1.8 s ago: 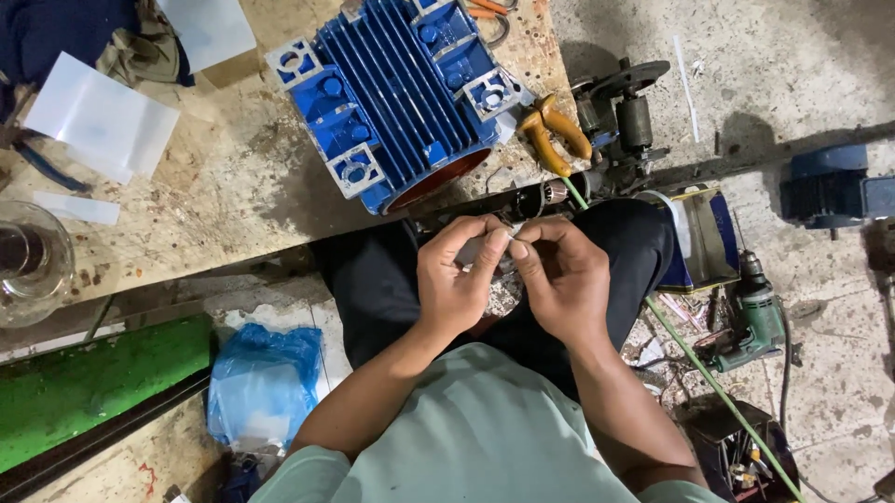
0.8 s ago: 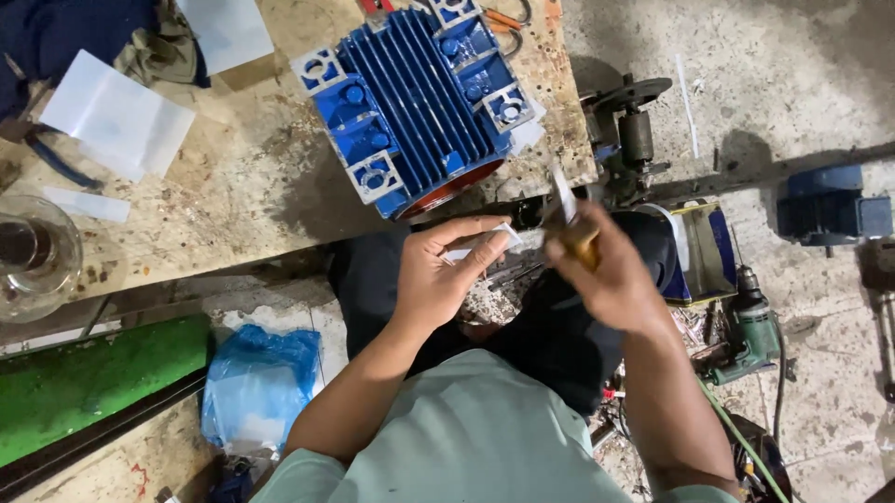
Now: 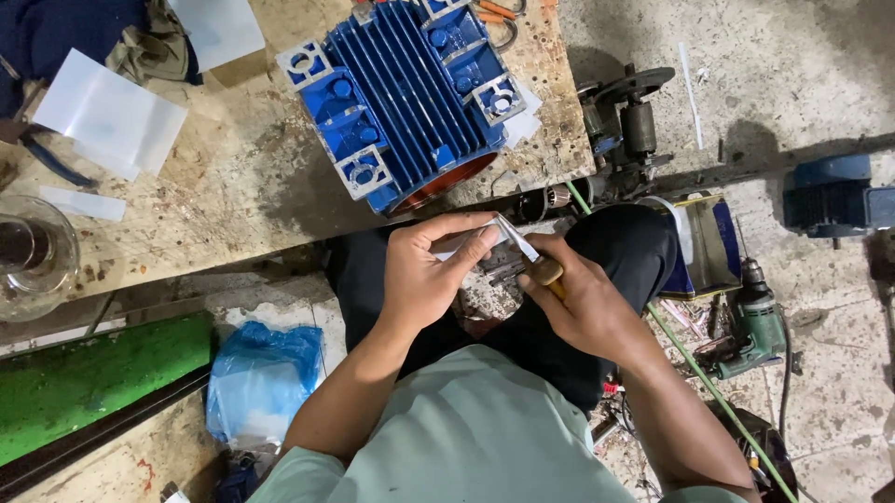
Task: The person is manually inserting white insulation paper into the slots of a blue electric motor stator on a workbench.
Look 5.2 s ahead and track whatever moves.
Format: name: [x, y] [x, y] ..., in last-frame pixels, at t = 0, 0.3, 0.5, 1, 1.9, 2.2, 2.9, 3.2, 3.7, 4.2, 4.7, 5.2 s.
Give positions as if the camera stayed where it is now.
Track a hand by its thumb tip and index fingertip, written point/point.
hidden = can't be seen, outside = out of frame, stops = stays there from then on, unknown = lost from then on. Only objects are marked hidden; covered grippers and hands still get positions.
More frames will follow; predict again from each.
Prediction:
yellow-handled needle-nose pliers: [543, 270] [545, 273] [545, 273] [544, 273] [552, 259] [584, 246] [587, 241] [586, 248] [584, 259] [580, 265] [584, 265] [564, 263]
white insulation paper strip: [473, 245] [473, 246] [472, 246] [476, 245] [488, 223] [498, 233] [508, 252] [505, 259] [491, 263] [489, 259] [491, 258] [493, 246]
left hand: [497, 230]/[496, 215] [499, 236]/[493, 218] [500, 233]/[497, 215] [502, 235]/[501, 218] [493, 226]/[489, 212] [517, 236]/[496, 202] [524, 242]/[527, 226] [524, 249]/[530, 234] [523, 251]/[533, 234] [531, 242]/[530, 233] [527, 235]/[532, 241] [517, 237]/[518, 225]
right hand: [529, 280]/[517, 244] [531, 280]/[511, 248] [530, 283]/[513, 250] [518, 272]/[518, 243] [531, 260]/[525, 237] [536, 257]/[554, 215] [547, 239]/[538, 255] [529, 255]/[534, 268] [536, 240]/[558, 284] [540, 238]/[559, 282] [530, 241]/[548, 280] [531, 265]/[526, 272]

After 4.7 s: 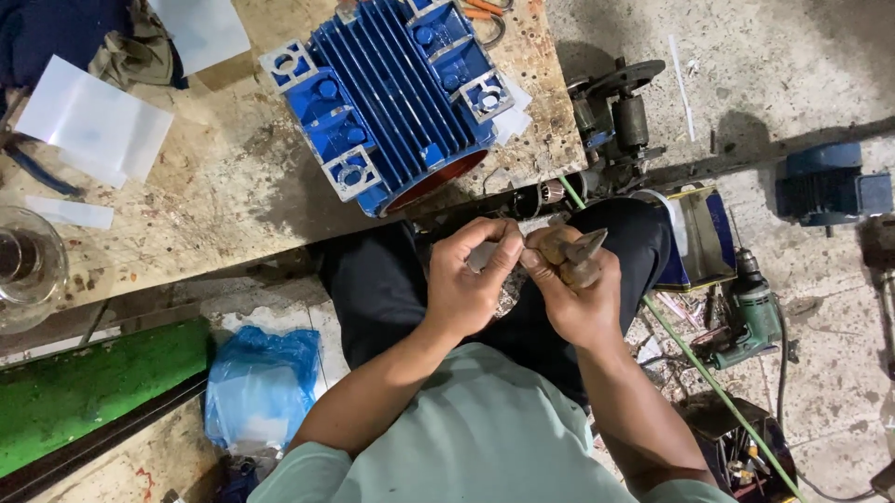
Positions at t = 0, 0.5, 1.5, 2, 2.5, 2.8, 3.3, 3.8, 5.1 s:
yellow-handled needle-nose pliers: [576, 260] [557, 259] [533, 253] [523, 128] [532, 126] stops
white insulation paper strip: [484, 256] [486, 243] [482, 237] [475, 224] [507, 240] [505, 234] [504, 245] stops
left hand: [519, 232]/[524, 238] [509, 233]/[510, 221] [501, 230]/[502, 214] [472, 211]/[484, 190] [503, 214]/[517, 197] [509, 235]/[510, 218] [509, 246]/[522, 232] [512, 243]/[520, 227] [513, 249]/[505, 237]
right hand: [522, 237]/[541, 276] [524, 262]/[520, 269] [503, 252]/[520, 222] [506, 162]/[529, 120] [518, 227]/[512, 228] [516, 215]/[520, 207] [527, 232]/[517, 215] [537, 232]/[521, 215] [519, 241]/[522, 217]

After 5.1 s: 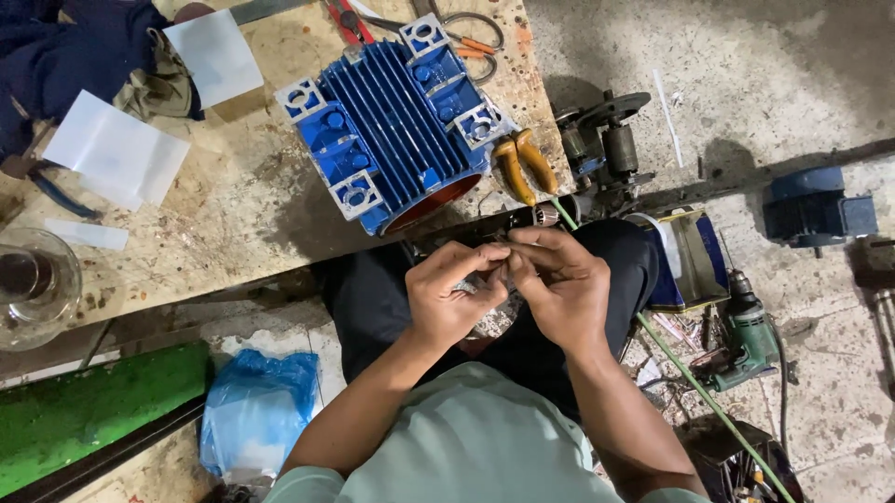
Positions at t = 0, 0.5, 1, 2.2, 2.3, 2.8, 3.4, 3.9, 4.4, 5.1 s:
blue finned motor stator: [393, 134] [393, 134] [393, 134] [390, 131] [394, 131] [429, 111] [450, 104] stops
left hand: [507, 266]/[500, 254] [511, 263]/[520, 254] [503, 252]/[496, 231] [413, 211]/[315, 107] [421, 210]/[322, 103] [473, 184]/[385, 64] [501, 165]/[418, 68] [498, 159]/[416, 60] stops
right hand: [513, 258]/[515, 235] [520, 249]/[498, 236] [502, 254]/[503, 243] [451, 213]/[461, 209] [446, 206]/[454, 202] [451, 194]/[469, 196] [471, 196]/[477, 189] [475, 183]/[480, 176] [458, 215]/[468, 189] [460, 191]/[465, 193]

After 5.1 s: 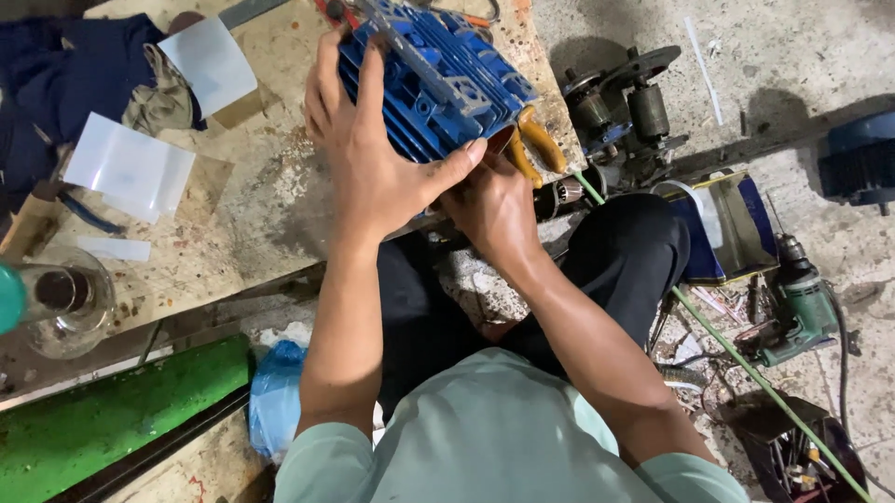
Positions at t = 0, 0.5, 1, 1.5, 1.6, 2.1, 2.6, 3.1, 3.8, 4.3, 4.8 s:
blue finned motor stator: [427, 87] [431, 90] [429, 95] [428, 95] [429, 96] [426, 95] [410, 118] [355, 113] [345, 144] stops
left hand: [480, 143]/[385, 43] [477, 148]/[391, 41] [465, 166]/[386, 37] [464, 165]/[382, 37] [463, 164]/[383, 36] [460, 170]/[392, 43] [406, 187]/[342, 68] [326, 170]/[307, 94] [362, 224]/[258, 121] [399, 275]/[352, 282] [471, 222]/[488, 193]
right hand: [452, 178]/[457, 180] [450, 191]/[459, 174] [454, 172]/[472, 181] [478, 169]/[478, 181] [467, 165]/[480, 179] [473, 168]/[476, 184] [463, 171]/[482, 166] [432, 152]/[453, 118] [451, 183]/[448, 151] [460, 208]/[460, 171] [474, 203]/[468, 182]

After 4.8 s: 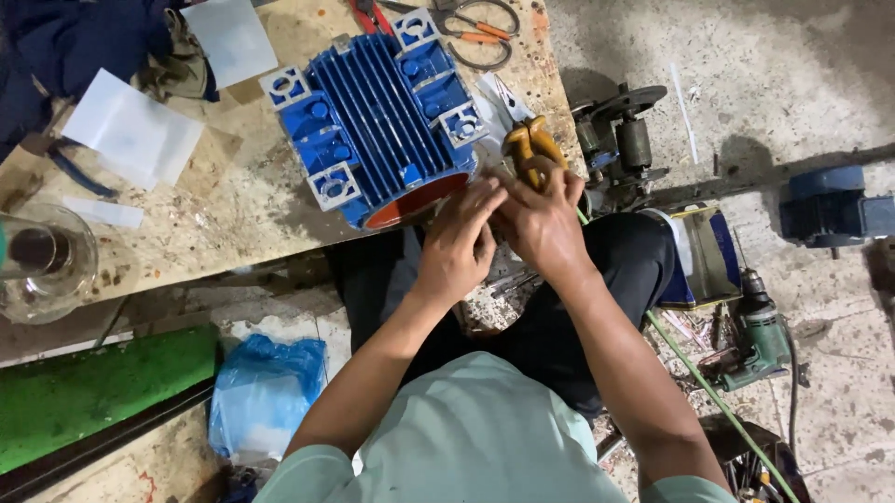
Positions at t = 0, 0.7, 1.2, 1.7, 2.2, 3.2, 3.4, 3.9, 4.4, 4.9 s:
yellow-handled needle-nose pliers: [529, 138] [529, 138] [529, 138] [529, 138] [529, 138] [527, 135] [522, 134] [536, 282] [526, 286] [524, 281]
white insulation paper strip: hidden [514, 230] [497, 248] [489, 251] [479, 249] [463, 244] [462, 250] [470, 250] [459, 257] [460, 257]
left hand: [487, 218]/[511, 189] [512, 235]/[513, 225] [513, 238]/[513, 224] [507, 238]/[511, 228] [510, 237]/[505, 224] [474, 232]/[475, 223] [476, 248]/[478, 230] [489, 247]/[486, 233] [481, 242]/[481, 227] [481, 242]/[484, 227]
right hand: [489, 202]/[485, 180] [529, 218]/[520, 208] [535, 235]/[526, 238] [521, 235]/[519, 229] [521, 232]/[518, 230] [511, 161]/[544, 128] [517, 154]/[535, 110] [519, 301]/[514, 272] [509, 291]/[505, 263] [496, 273]/[501, 252]

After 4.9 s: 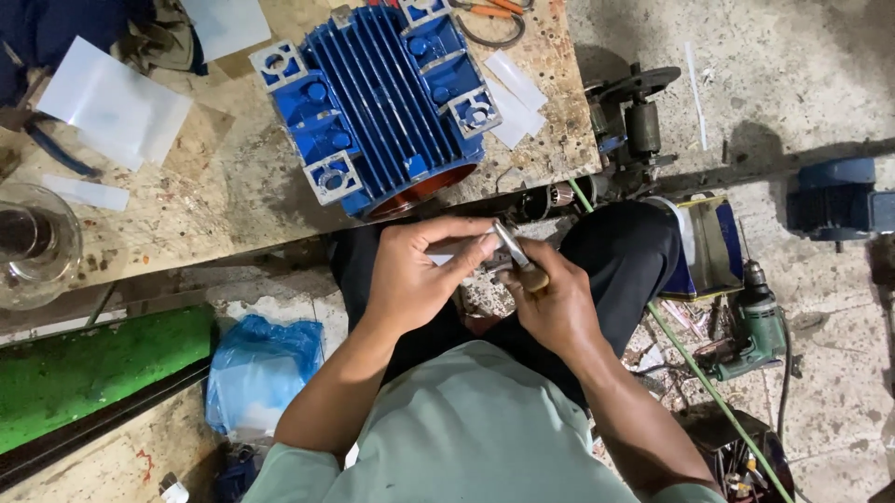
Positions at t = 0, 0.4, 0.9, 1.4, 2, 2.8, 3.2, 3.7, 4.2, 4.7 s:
yellow-handled needle-nose pliers: [530, 275] [542, 245] [549, 211] [580, 244] [569, 278] [561, 293] [562, 287] [535, 293] [521, 295] [517, 276]
white insulation paper strip: [466, 251] [463, 247] [480, 240] [488, 267] [483, 285] [467, 286] [469, 282] [465, 267] [464, 272] [462, 264]
left hand: [490, 239]/[493, 223] [483, 239]/[486, 222] [481, 233]/[469, 204] [501, 261]/[500, 243] [505, 276]/[511, 263] [496, 262]/[501, 251] [508, 264]/[505, 256] [482, 258]/[485, 240] [486, 260]/[490, 240] [480, 254]/[485, 232]
right hand: [501, 267]/[507, 246] [523, 255]/[535, 216] [526, 233]/[526, 193] [548, 248]/[533, 230] [520, 271]/[536, 303] [513, 267]/[522, 285] [514, 262]/[540, 296] [510, 293]/[507, 300] [498, 295]/[495, 289] [486, 279]/[494, 245]

